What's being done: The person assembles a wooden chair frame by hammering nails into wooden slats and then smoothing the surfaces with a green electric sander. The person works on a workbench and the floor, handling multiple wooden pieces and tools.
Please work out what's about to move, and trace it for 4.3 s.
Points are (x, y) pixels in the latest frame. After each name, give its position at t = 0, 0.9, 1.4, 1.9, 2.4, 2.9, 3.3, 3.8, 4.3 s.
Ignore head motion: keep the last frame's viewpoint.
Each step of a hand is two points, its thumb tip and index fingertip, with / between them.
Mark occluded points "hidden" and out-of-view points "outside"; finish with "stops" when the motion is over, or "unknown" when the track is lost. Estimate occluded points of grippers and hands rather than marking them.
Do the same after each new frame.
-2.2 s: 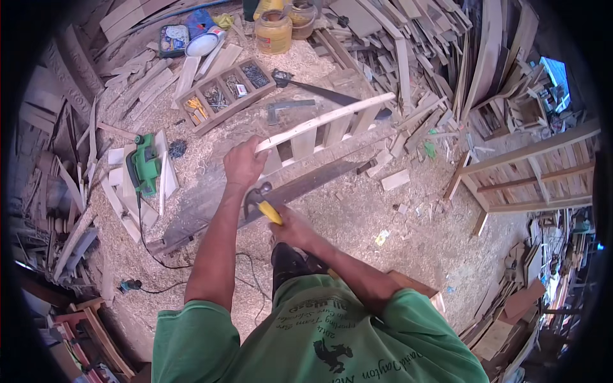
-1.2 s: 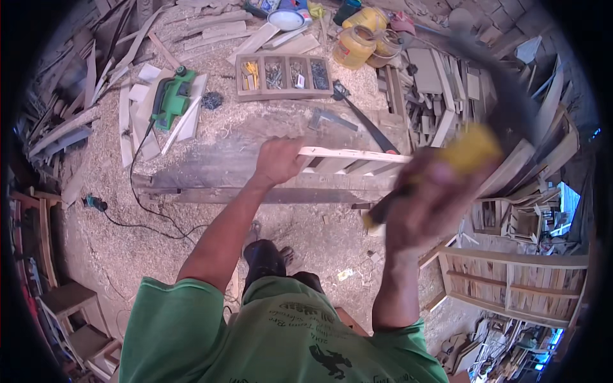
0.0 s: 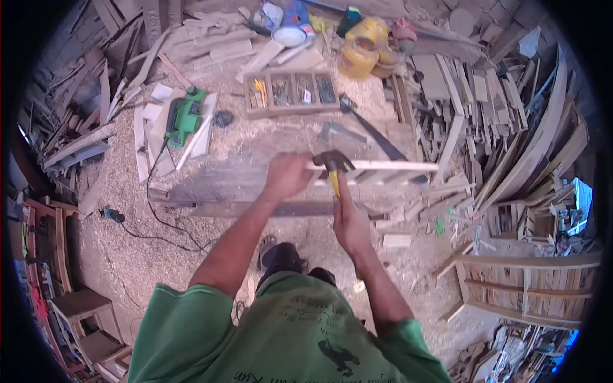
slatted wooden chair frame: (372, 173) (374, 168) (380, 174) (371, 176) (355, 169) (365, 168) (363, 173) (362, 170) (345, 169)
yellow-handled claw hammer: (334, 180) (361, 157) (364, 153) (361, 158) (361, 156) (343, 168) (328, 169) (338, 177) (433, 163)
left hand: (313, 170)/(309, 160) (315, 98)/(315, 96) (317, 89)/(315, 89) (309, 82)/(311, 80) (289, 156)/(291, 153) (299, 159)/(301, 156) (304, 163)/(302, 159) (301, 164)/(297, 152) (301, 166)/(297, 155)
right hand: (337, 205)/(342, 179) (344, 178)/(353, 175) (339, 164)/(347, 165) (342, 173)/(354, 168) (350, 162)/(359, 160) (339, 191)/(351, 161) (332, 195)/(336, 162) (341, 194)/(348, 166) (351, 180)/(361, 150)

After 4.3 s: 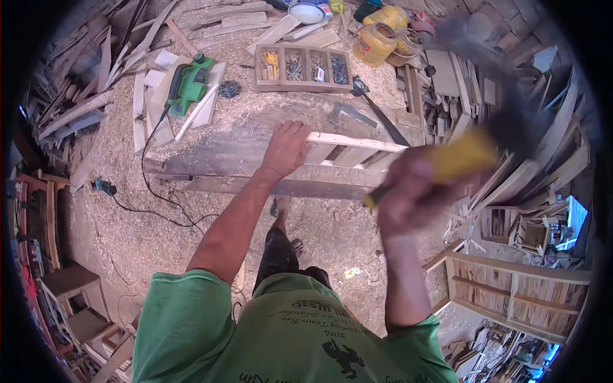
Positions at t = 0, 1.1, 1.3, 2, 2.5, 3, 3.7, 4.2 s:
slatted wooden chair frame: (356, 153) (377, 158) (359, 152) (360, 147) (273, 137) (281, 163) (278, 170) (232, 137)
yellow-handled claw hammer: (465, 155) (353, 160) (443, 146) (395, 178) (403, 147) (376, 146) (357, 121) (357, 121)
left hand: (310, 145)/(307, 133) (312, 151)/(310, 140) (310, 148)/(307, 137) (302, 139)/(288, 132) (215, 202)/(208, 187) (265, 225)/(247, 213) (251, 215)/(236, 209) (206, 125)/(192, 117)
right hand: (375, 163)/(390, 133) (348, 187)/(360, 156) (387, 169)/(420, 138) (385, 205)/(393, 184) (394, 170)/(398, 156) (379, 162)/(377, 145) (325, 118)/(321, 118) (312, 87)/(305, 93)

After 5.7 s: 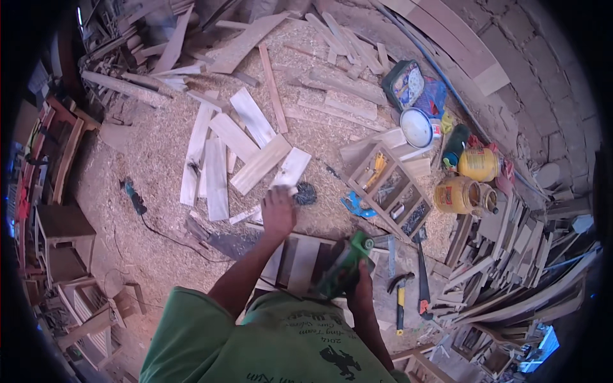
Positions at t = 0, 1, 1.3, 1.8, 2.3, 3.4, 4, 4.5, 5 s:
green electric planer: (345, 266) (348, 261) (350, 260) (349, 259) (351, 255) (350, 261) stops
short pale boards with thin strip: (286, 175) (228, 157) (226, 159) (222, 168) (243, 88) (249, 79) stops
bunch of pale wooden planks: (230, 153) (230, 153) (230, 153) (230, 153) (230, 153) (249, 128) stops
left hand: (300, 213)/(292, 194) (239, 184)/(216, 173) (232, 192)/(208, 173) (239, 171)/(221, 167) (249, 90)/(231, 102) (250, 126)/(244, 129) (255, 148)/(238, 137) (209, 206)/(210, 188) (293, 255)/(285, 251)

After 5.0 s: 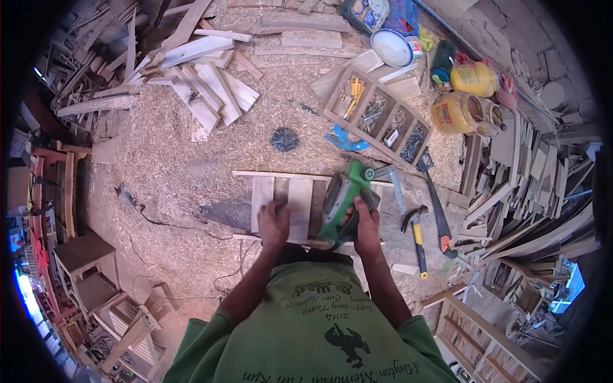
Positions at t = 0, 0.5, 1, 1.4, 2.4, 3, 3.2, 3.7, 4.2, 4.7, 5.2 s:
slatted wooden chair frame: (302, 208) (302, 208) (302, 208) (311, 214) (256, 230) (257, 230) (240, 236) (229, 239) stops
green electric planer: (347, 203) (392, 252) (378, 269) (356, 271) (411, 289) (394, 283) (369, 271) (289, 231) (278, 230) (300, 231) (276, 225)
left hand: (287, 208)/(279, 205) (293, 265)/(288, 262) (268, 268)/(262, 266) (259, 265)/(247, 265) (253, 209)/(272, 185) (283, 190)/(259, 176) (264, 197)/(238, 185) (248, 196)/(222, 183) (220, 282)/(208, 298) (239, 285)/(239, 289) (240, 285)/(239, 291)
right hand: (360, 200)/(356, 203) (394, 251)/(390, 250) (378, 269)/(377, 263) (362, 280)/(361, 272) (421, 287)/(419, 289) (404, 282)/(402, 286) (380, 270)/(381, 268) (297, 253)/(307, 239) (285, 242)/(294, 230) (306, 237)/(316, 232) (279, 236)/(291, 225)

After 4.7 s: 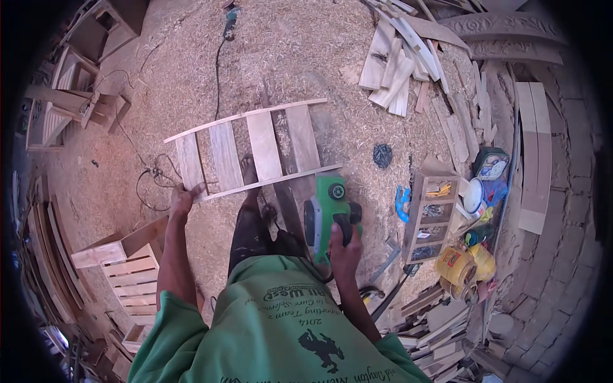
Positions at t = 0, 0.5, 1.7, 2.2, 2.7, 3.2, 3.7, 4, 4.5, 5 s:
green electric planer: (331, 215) (319, 190) (341, 176) (327, 193) (319, 176) (315, 161) (336, 137) (380, 212) (334, 192) (321, 170)
right hand: (334, 224)/(337, 229) (314, 200)/(326, 203) (347, 178)/(351, 182) (326, 205)/(336, 208) (315, 190)/(326, 195) (309, 173)/(321, 178) (342, 137)/(345, 143) (386, 206)/(384, 211) (332, 201)/(341, 204) (316, 181)/(328, 185)

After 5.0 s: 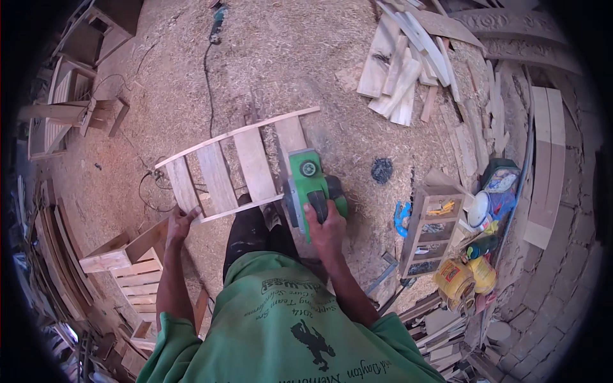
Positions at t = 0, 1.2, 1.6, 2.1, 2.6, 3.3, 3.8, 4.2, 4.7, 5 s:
slatted wooden chair frame: (239, 167) (306, 165) (310, 160) (309, 155) (305, 156) (309, 153) (307, 155) (306, 159) (304, 153) (307, 152)
green electric planer: (312, 191) (344, 255) (324, 237) (301, 216) (293, 182) (325, 210) (305, 203) (300, 171) (324, 188) (327, 228)
left hand: (200, 208)/(192, 205) (255, 214)/(252, 196) (255, 205)/(250, 187) (251, 197)/(248, 179) (253, 199)/(253, 178) (252, 198)/(251, 177) (248, 200)/(250, 182) stops
right hand: (306, 205)/(320, 206) (349, 261)/(351, 263) (323, 250)/(332, 250) (291, 229)/(307, 230) (282, 192)/(300, 197) (324, 216)/(334, 215) (296, 220)/(310, 222) (290, 183)/(305, 188) (329, 194)/(335, 194) (325, 243)/(331, 244)

